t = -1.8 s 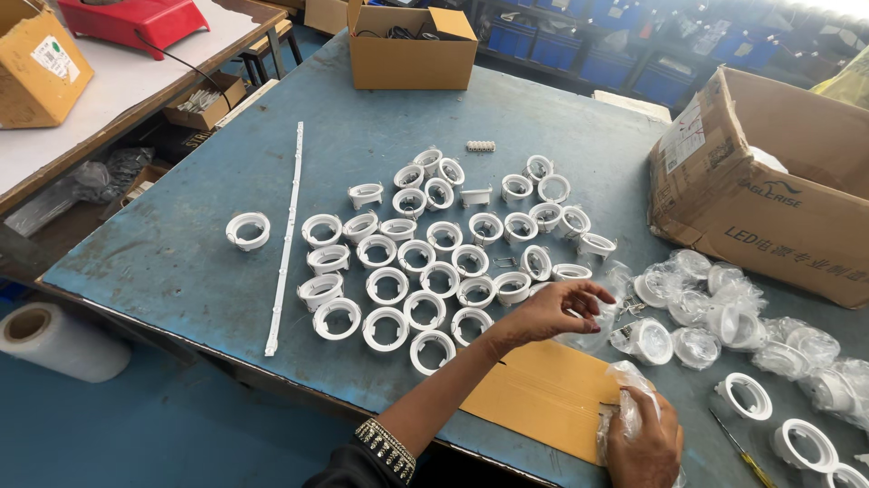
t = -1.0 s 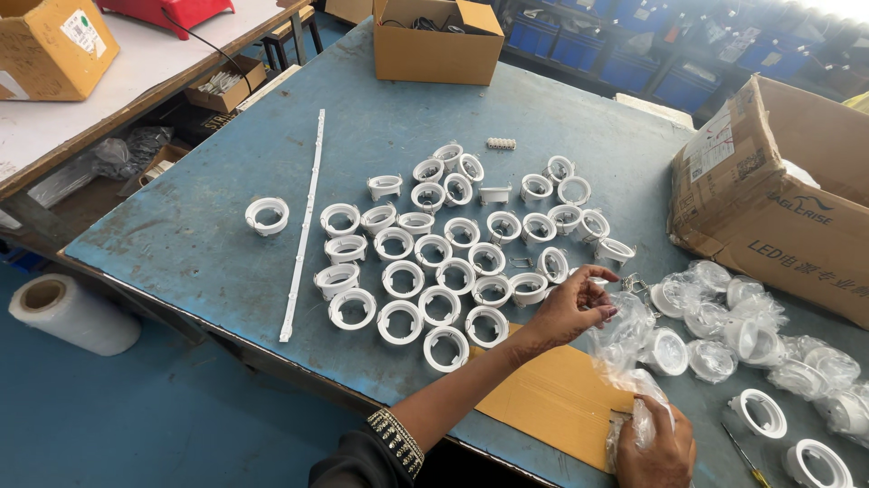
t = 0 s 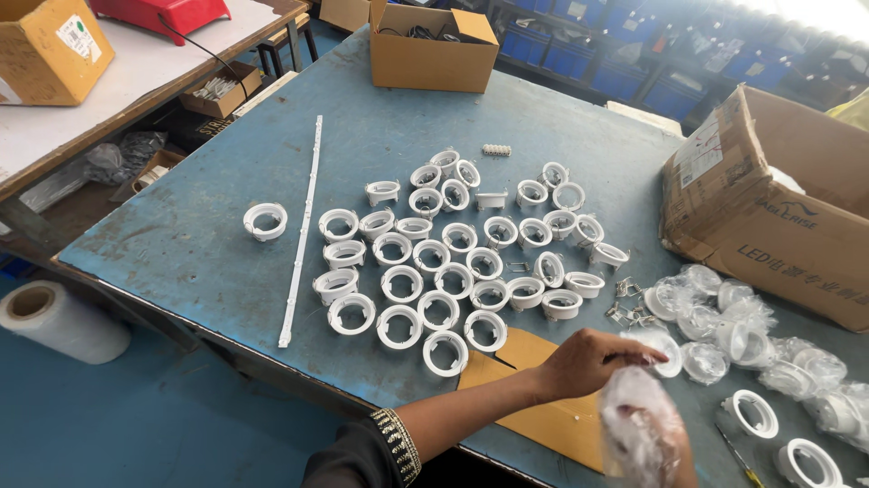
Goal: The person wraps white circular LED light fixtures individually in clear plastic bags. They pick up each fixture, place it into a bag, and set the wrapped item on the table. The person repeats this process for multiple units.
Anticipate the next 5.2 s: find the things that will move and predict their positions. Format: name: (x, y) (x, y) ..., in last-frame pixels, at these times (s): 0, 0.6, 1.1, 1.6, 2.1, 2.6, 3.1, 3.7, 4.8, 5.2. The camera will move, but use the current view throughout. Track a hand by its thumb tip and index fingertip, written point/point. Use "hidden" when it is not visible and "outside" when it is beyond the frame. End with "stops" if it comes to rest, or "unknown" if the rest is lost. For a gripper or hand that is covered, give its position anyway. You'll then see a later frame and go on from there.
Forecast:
bunch of clear plastic bags: (638, 423) (648, 406) (660, 364) (628, 345) (648, 369) (628, 371) (617, 300) (600, 265) stops
left hand: (640, 364)/(662, 354) (643, 386)/(665, 387) (642, 398)/(661, 386) (634, 366)/(645, 361) (646, 408)/(666, 406) (631, 372)/(640, 378) (630, 293)/(639, 298) (697, 392)/(721, 362) (673, 390)/(667, 356) (672, 378)/(671, 372)
right hand: (626, 415)/(624, 380) (634, 416)/(640, 392) (658, 364)/(674, 349) (635, 380)/(657, 353) (664, 412)/(659, 400) (579, 430)/(630, 394) outside outside outside outside

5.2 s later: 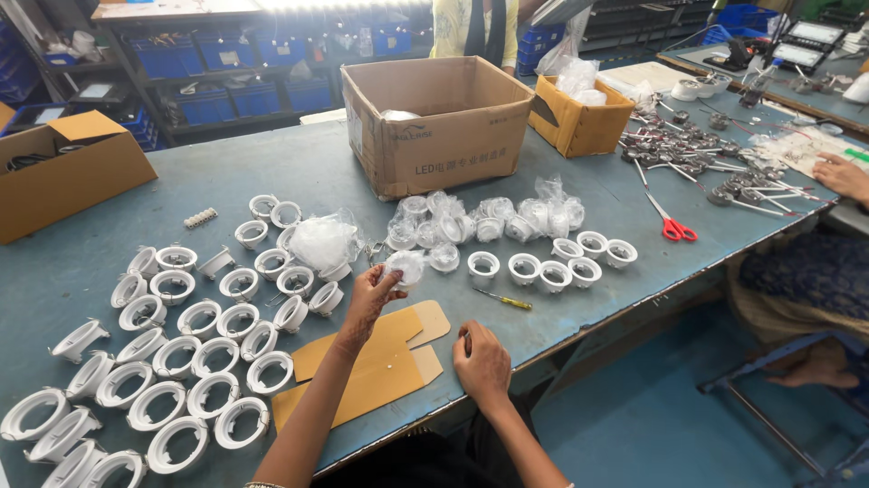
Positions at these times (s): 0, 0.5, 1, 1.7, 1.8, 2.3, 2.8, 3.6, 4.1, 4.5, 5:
bunch of clear plastic bags: (403, 267) (436, 311) (436, 302) (438, 307) (445, 315) (431, 289) (448, 315) (412, 305) (396, 330) (388, 332) (396, 340)
white round light fixture: (403, 268) (425, 304) (433, 298) (411, 299) (412, 311) (410, 297) (418, 304) (523, 278) (478, 262) stops
white round light fixture: hidden hidden hidden hidden hidden (516, 226) (516, 226) (516, 226) (516, 226) (482, 231) (413, 294)
left hand: (398, 272)/(402, 269) (434, 311)/(433, 302) (437, 305)/(434, 287) (416, 287)/(428, 301) (421, 298)/(432, 314) (408, 288)/(419, 300) (420, 297)/(428, 301) (386, 279)/(399, 279) (390, 283)/(388, 292) (396, 276)/(397, 272) (407, 293)/(412, 293)
right hand: (460, 340)/(463, 336) (448, 324)/(458, 298) (445, 309)/(441, 308) (467, 282)/(473, 285) (477, 276)/(485, 279) (455, 302)/(447, 291) (448, 311)/(438, 314) (546, 297)/(551, 318) (521, 252)/(538, 246) (473, 229)/(476, 217) (417, 292)/(420, 282)

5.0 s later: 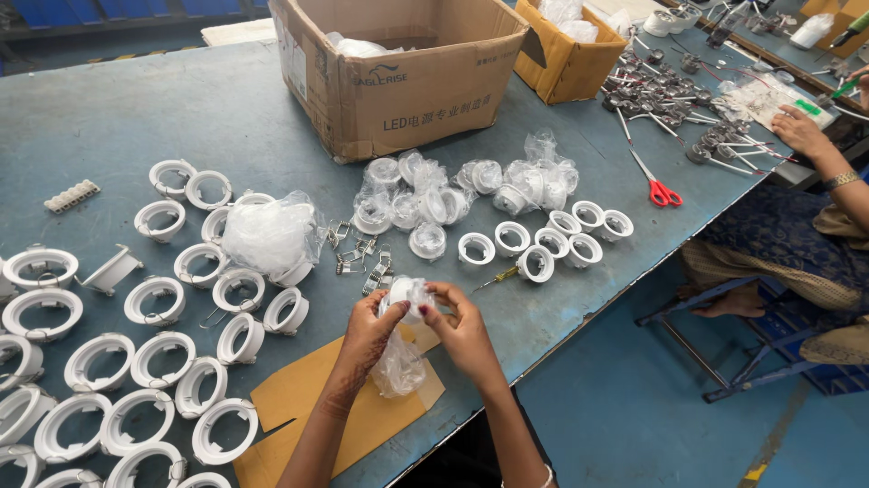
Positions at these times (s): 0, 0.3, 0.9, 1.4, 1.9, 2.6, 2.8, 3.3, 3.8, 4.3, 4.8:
bunch of clear plastic bags: (398, 363) (401, 364) (383, 347) (379, 335) (390, 340) (398, 319) (398, 323) (389, 349) (380, 359) (389, 356) (384, 347)
white round light fixture: (409, 297) (417, 304) (380, 293) (378, 284) (367, 298) (475, 307) (552, 290) (538, 278) stops
white round light fixture: (428, 241) (428, 241) (428, 241) (428, 241) (428, 241) (428, 241) (428, 241) (428, 241) (405, 271) (406, 284) (401, 283)
yellow screwdriver: (498, 278) (498, 278) (458, 291) (384, 242) stops
left hand: (407, 304)/(409, 300) (406, 292)/(410, 300) (368, 278)/(380, 287) (344, 273)/(363, 276) (376, 281)/(371, 294) (370, 277)/(372, 285) (364, 271)/(372, 282) (382, 285)/(368, 298) (384, 289)/(385, 283) (382, 283)/(386, 287) (388, 287)/(385, 292)
right hand: (425, 308)/(425, 292) (446, 305)/(441, 306) (458, 317)/(452, 313) (413, 287)/(408, 265) (418, 332)/(414, 320) (493, 312)/(486, 310) (559, 287)/(566, 283) (463, 253)/(470, 240) (404, 300)/(411, 290) (474, 293)/(472, 283) (465, 317)/(464, 316)

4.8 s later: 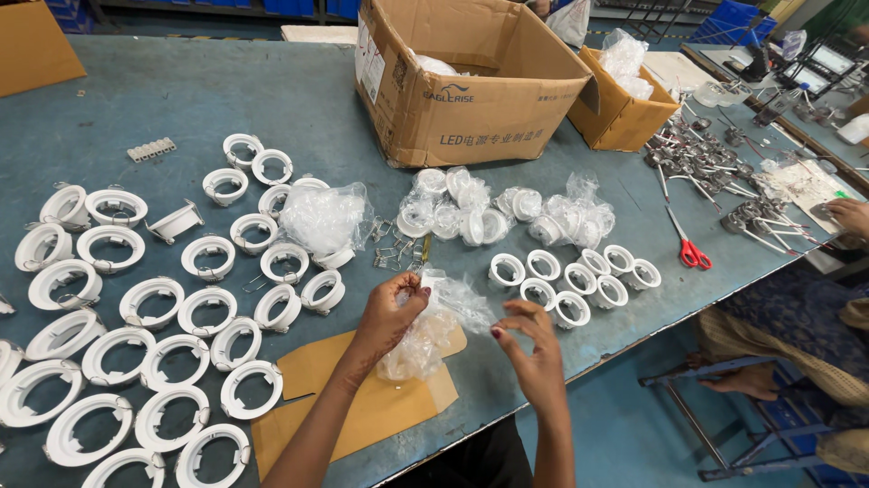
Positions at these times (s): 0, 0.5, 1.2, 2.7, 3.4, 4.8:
bunch of clear plastic bags: (414, 348) (425, 365) (424, 314) (419, 364) (411, 375) (414, 392)
white round light fixture: (434, 291) (453, 328) (502, 322) (500, 311) stops
white round light fixture: (489, 225) (489, 225) (489, 225) (432, 291) (445, 327) (455, 349)
left hand: (428, 291)/(423, 296) (453, 311)/(439, 317) (400, 270)/(407, 274) (435, 305)/(439, 295) (437, 301)/(447, 313) (453, 320)/(455, 342)
right hand: (498, 333)/(496, 332) (473, 343)/(459, 321) (513, 314)/(508, 326) (440, 315)/(446, 295) (530, 282)/(533, 286) (471, 373)/(473, 349)

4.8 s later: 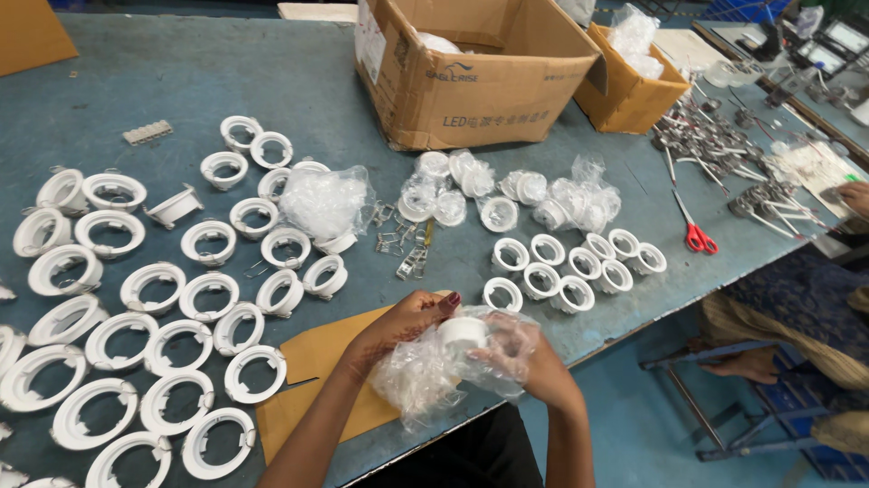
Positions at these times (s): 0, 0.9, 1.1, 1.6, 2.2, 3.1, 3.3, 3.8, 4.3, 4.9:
bunch of clear plastic bags: (418, 377) (422, 310) (421, 312) (397, 329) (414, 354) (421, 363) (423, 368) (426, 366) (427, 383) (434, 372)
white round light fixture: (463, 336) (550, 320) stops
white round light fixture: (498, 213) (498, 213) (498, 213) (497, 213) (445, 291) (451, 285) (454, 293) (451, 289) (458, 306) (470, 318)
left hand: (459, 305)/(459, 327) (406, 263)/(401, 271) (407, 268)/(401, 272) (414, 272)/(407, 266) (437, 293)/(437, 283) (458, 303)/(453, 281) (467, 316)/(439, 273) (468, 313)/(441, 279) (474, 348)/(451, 285) (462, 316)/(460, 295)
right hand: (476, 359)/(478, 335) (547, 348)/(556, 327) (566, 341)/(555, 315) (500, 218)/(517, 203) (435, 315)/(449, 287) (510, 327)/(509, 310) (499, 330)/(496, 327) (482, 344)/(461, 335) (499, 326)/(471, 322) (489, 321)/(474, 333)

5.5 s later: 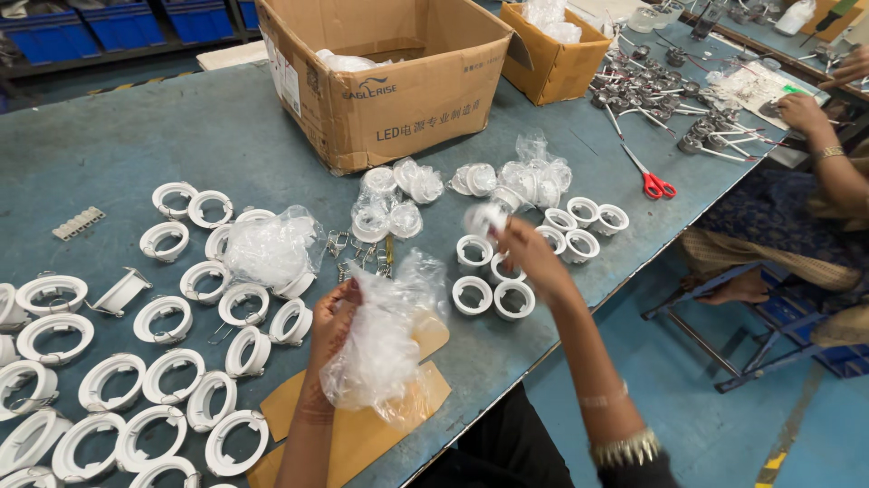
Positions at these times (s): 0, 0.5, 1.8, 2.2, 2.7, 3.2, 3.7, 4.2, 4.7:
bunch of clear plastic bags: (383, 339) (392, 339) (386, 372) (401, 356) (403, 358) (402, 371) (402, 378) stops
white round light fixture: (485, 221) (444, 213) stops
white round light fixture: (479, 179) (478, 184) (404, 307) (413, 284) (417, 285) (424, 297) (431, 296) (441, 305) (448, 302)
left hand: (364, 292)/(374, 295) (375, 300)/(372, 298) (395, 320)/(398, 308) (398, 303)/(407, 296) (414, 302)/(416, 293) (423, 322)/(418, 313) (423, 323)/(417, 318) (431, 329)/(429, 303) (427, 328)/(430, 315)
right hand: (494, 235)/(495, 243) (460, 203)/(475, 214) (435, 284)/(432, 281) (474, 253)/(482, 249) (448, 266)/(448, 259) (459, 269)/(462, 267) (460, 275)/(453, 260) (454, 281)/(444, 268) (457, 291)/(448, 273)

